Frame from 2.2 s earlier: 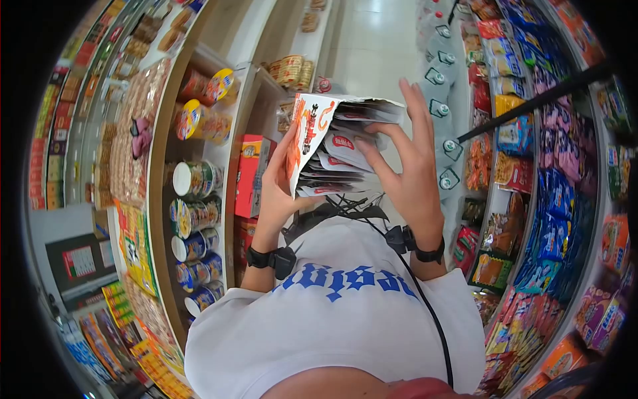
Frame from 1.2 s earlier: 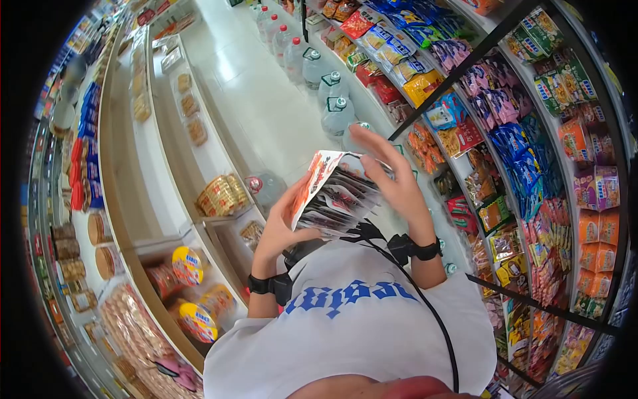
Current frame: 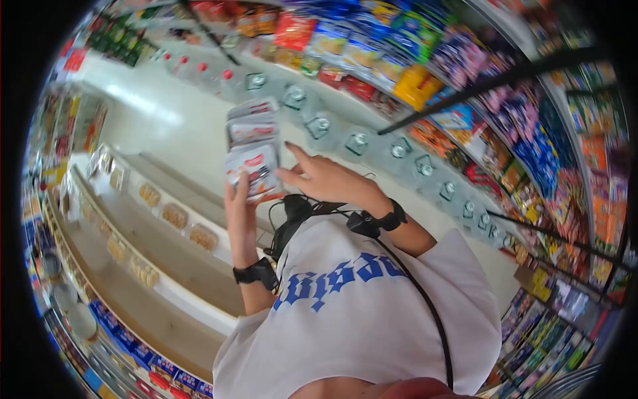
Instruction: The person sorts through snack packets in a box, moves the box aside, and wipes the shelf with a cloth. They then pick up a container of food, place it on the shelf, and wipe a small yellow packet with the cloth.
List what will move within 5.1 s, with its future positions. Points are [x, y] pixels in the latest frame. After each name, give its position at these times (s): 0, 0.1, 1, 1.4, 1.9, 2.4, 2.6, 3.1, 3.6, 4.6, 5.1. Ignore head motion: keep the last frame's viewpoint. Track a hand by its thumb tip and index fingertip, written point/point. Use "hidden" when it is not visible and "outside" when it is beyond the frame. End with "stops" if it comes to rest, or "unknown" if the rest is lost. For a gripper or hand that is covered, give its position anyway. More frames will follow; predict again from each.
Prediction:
orange and white box of snack packets: [253, 152] [211, 149] [154, 37] [151, 44] [191, 52] [225, 53] [225, 51] [232, 50] [241, 48] [247, 45] [256, 48]
left hand: [244, 174]/[245, 163] [214, 168]/[217, 158] [157, 55]/[157, 60] [138, 62]/[147, 62] [169, 133]/[171, 136] [198, 145]/[185, 146] stops
right hand: [281, 176]/[293, 148] [235, 172]/[251, 145] [171, 59]/[169, 64] [164, 58]/[167, 58] [197, 71]/[196, 72] [227, 69]/[227, 70] [227, 66]/[228, 67] [234, 64]/[233, 64] [243, 61]/[243, 62] [250, 50]/[251, 52] [261, 55]/[261, 60]

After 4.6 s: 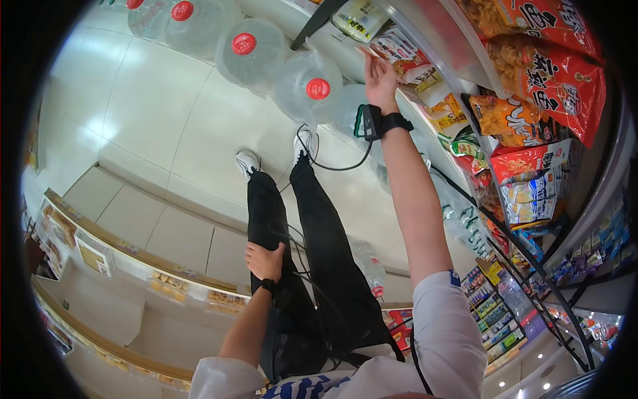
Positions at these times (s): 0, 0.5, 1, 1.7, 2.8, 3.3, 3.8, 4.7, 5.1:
white box of yellow packets: [359, 18] [359, 18] [359, 18] [359, 18] [355, 25] [346, 38] [340, 68] [465, 289] [488, 362]
small yellow and clear packet: hidden hidden hidden [363, 14] [358, 22] [350, 35] [344, 65] [465, 282] [488, 360]
left hand: [279, 245]/[253, 247] [279, 243]/[254, 246] [279, 244]/[253, 247] [279, 246]/[252, 247] [277, 244]/[252, 248] [277, 243]/[251, 247] [278, 242]/[253, 246] [365, 278]/[351, 223] [481, 370]/[504, 326]
right hand: [387, 58]/[379, 55] [393, 69]/[382, 71] [381, 54]/[368, 59] [348, 34]/[340, 42] [333, 52]/[325, 42] [322, 71]/[316, 63] [322, 112]/[312, 103] [421, 312]/[410, 297] [449, 374]/[448, 363]

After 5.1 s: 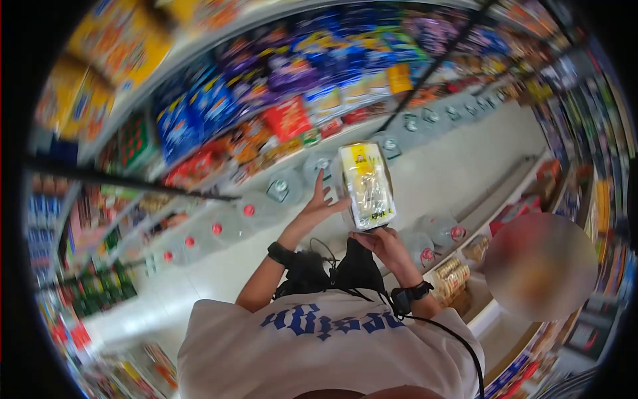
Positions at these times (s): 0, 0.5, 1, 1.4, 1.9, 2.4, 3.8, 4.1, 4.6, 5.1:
white box of yellow packets: [367, 186] [506, 193] [551, 185] [573, 172] [589, 200] [598, 244] [586, 258] stops
pink cloth with black trim: hidden [572, 281] [572, 281] [572, 281] [572, 281] [572, 281] [571, 289] [592, 223] [589, 213] [581, 220]
small yellow and clear packet: [368, 185] [513, 195] [559, 183] [580, 167] [596, 196] [606, 236] [607, 216] [602, 218] [593, 203] [595, 198]
left hand: [347, 201]/[321, 171] [512, 210]/[507, 185] [557, 188]/[556, 177] [574, 170]/[573, 166] [591, 194]/[589, 199] [602, 237]/[599, 243] [602, 217]/[601, 224] [596, 216]/[596, 223] [589, 207]/[590, 214] [592, 197]/[590, 203]
right hand: [372, 228]/[360, 224] [500, 228]/[495, 226] [539, 200]/[538, 200] [567, 175]/[564, 182] [577, 206]/[576, 206] [577, 220]/[575, 220] [577, 277]/[576, 283] [595, 216]/[600, 223] [594, 209]/[598, 214] [589, 217]/[587, 216]

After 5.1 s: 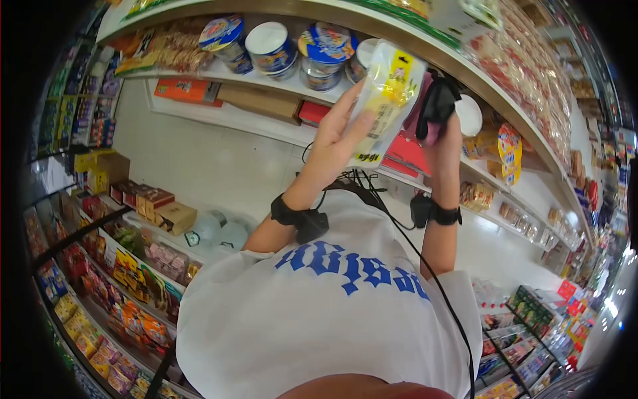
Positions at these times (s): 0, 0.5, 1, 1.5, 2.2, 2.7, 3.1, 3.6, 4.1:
pink cloth with black trim: [434, 106] [359, 112] [371, 103] [438, 98] [413, 88] [399, 64] [411, 62] [444, 46] [430, 61]
small yellow and clear packet: [385, 104] [330, 68] [371, 65] [434, 85] [395, 36] [365, 2] outside outside outside
left hand: [374, 114]/[372, 81] [338, 82]/[356, 59] [346, 48]/[371, 40] [381, 28]/[423, 34] outside [361, 2]/outside outside outside outside
right hand: [450, 102]/[426, 89] [355, 113]/[354, 73] [393, 127]/[375, 99] [439, 96]/[431, 88] [405, 81]/[402, 75] [389, 46]/[391, 49] [401, 43]/[404, 41] [441, 47]/[440, 40] [418, 45]/[416, 38]

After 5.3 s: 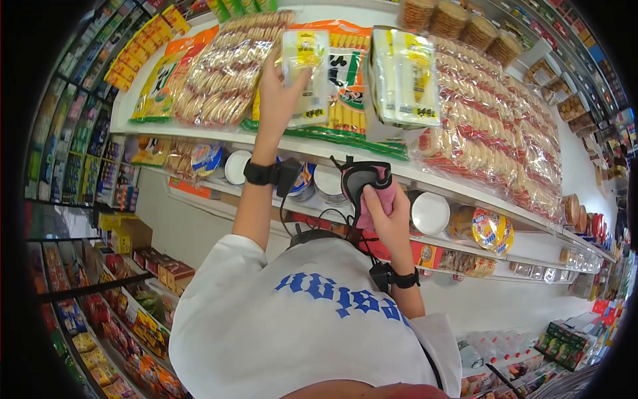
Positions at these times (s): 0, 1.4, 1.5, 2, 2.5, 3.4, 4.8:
pink cloth with black trim: [369, 190] [389, 196] [415, 183] [365, 163] [328, 178] [365, 195] [374, 198]
small yellow and clear packet: [306, 76] [300, 89] stops
small yellow and clear packet: [411, 77] [334, 138] [322, 135] [366, 113] [338, 116] [355, 164] [341, 155]
left hand: [308, 70]/[286, 51] [327, 144]/[324, 112] [313, 139]/[313, 107] [379, 199]/[384, 161] [298, 129]/[324, 113] [320, 166]/[347, 115] [330, 169]/[335, 109]
right hand: [366, 190]/[366, 176] [389, 187]/[384, 186] [399, 189]/[398, 179] [363, 169]/[374, 133] [328, 214]/[320, 173] [346, 224]/[351, 205] [355, 192]/[361, 177]

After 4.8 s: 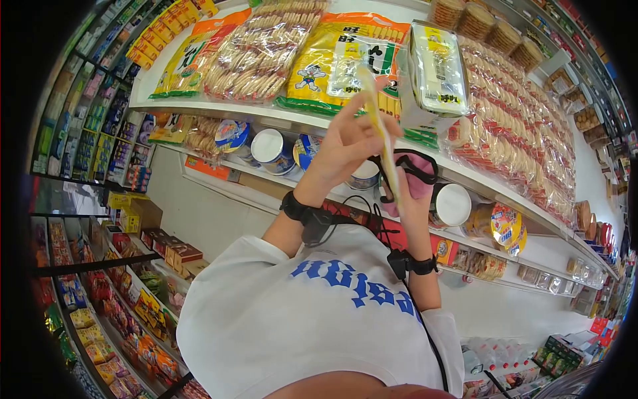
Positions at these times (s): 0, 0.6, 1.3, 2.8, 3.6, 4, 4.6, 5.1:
pink cloth with black trim: [411, 178] [425, 180] [450, 192] [385, 153] [388, 155] [410, 178] [456, 142] [432, 161]
small yellow and clear packet: [380, 135] [352, 66] [347, 67] stops
pair of small yellow and clear packets: [439, 69] [439, 69] [446, 77] [392, 118] [368, 101] [392, 115] [429, 147] [386, 119]
left hand: [382, 138]/[385, 86] [367, 92]/[358, 68] [453, 132]/[467, 97] [347, 117]/[377, 103] [358, 73]/[386, 55] [387, 97]/[366, 59] [417, 163]/[435, 136] [377, 110]/[394, 95]
right hand: [394, 170]/[399, 156] [426, 170]/[427, 161] [449, 190]/[454, 173] [361, 183]/[387, 128] [375, 176]/[392, 122] [390, 166]/[395, 148] [435, 158]/[456, 110] [411, 170]/[421, 136]

